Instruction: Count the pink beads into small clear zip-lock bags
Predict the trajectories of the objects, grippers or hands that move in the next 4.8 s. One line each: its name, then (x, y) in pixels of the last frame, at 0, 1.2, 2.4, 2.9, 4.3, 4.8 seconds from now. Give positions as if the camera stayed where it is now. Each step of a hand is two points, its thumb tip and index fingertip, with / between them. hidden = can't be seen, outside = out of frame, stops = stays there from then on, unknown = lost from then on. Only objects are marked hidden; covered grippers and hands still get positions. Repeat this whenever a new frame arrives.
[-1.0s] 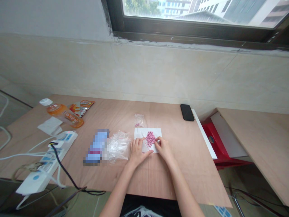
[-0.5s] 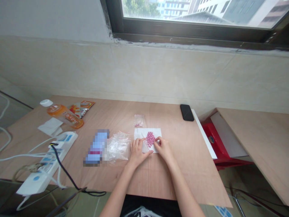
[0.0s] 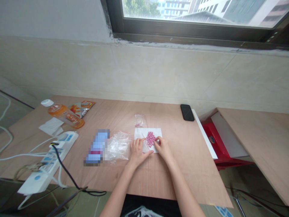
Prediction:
right hand: (155, 142)/(155, 143) (155, 144)/(155, 144) (150, 145)/(148, 144) (151, 147)/(152, 148) (150, 145)/(150, 146) (150, 145)/(150, 145)

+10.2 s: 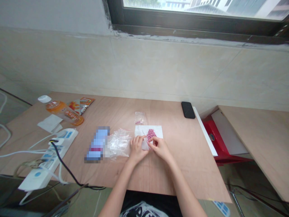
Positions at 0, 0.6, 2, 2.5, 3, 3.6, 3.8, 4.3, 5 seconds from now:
small clear zip-lock bag with pink beads: (145, 144) (145, 144) (145, 144) (146, 144) (145, 144) (145, 143) (146, 140) (149, 136) (152, 142)
left hand: (147, 148)/(147, 137) (152, 148)/(146, 137) (153, 149)/(147, 137) (152, 149)/(146, 137) (149, 148)/(147, 137) (148, 145)/(146, 135) (149, 142)/(146, 133) (144, 133)/(143, 135) (153, 139)/(152, 143)
right hand: (149, 143)/(149, 144) (152, 142)/(153, 142) (152, 142)/(153, 142) (152, 142)/(153, 143) (151, 142)/(151, 143) (147, 146)/(146, 146) (151, 140)/(150, 136) (156, 134)/(155, 129) (156, 138)/(154, 137)

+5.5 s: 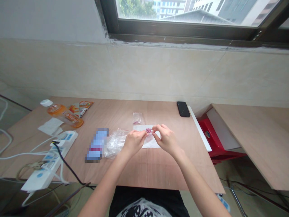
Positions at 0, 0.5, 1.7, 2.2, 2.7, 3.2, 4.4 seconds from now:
small clear zip-lock bag with pink beads: (149, 137) (149, 136) (137, 118) stops
small clear zip-lock bag: hidden hidden hidden hidden hidden (123, 138) (137, 140)
left hand: (147, 134)/(145, 139) (144, 134)/(145, 136) (135, 141)/(135, 139) (130, 141)/(125, 136) (129, 141)/(124, 134) (130, 139)/(124, 132) (140, 147)/(137, 135)
right hand: (154, 133)/(153, 132) (156, 131)/(154, 128) (141, 117)/(144, 110) (159, 135)/(158, 134) (156, 137)/(155, 135) stops

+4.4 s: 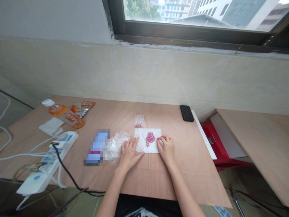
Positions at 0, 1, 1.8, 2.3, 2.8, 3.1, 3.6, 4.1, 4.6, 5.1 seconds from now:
right hand: (159, 141)/(158, 140) (148, 147)/(146, 145) (150, 145)/(149, 146) (150, 145)/(149, 146) (146, 148)/(146, 148) (149, 147)/(148, 147) stops

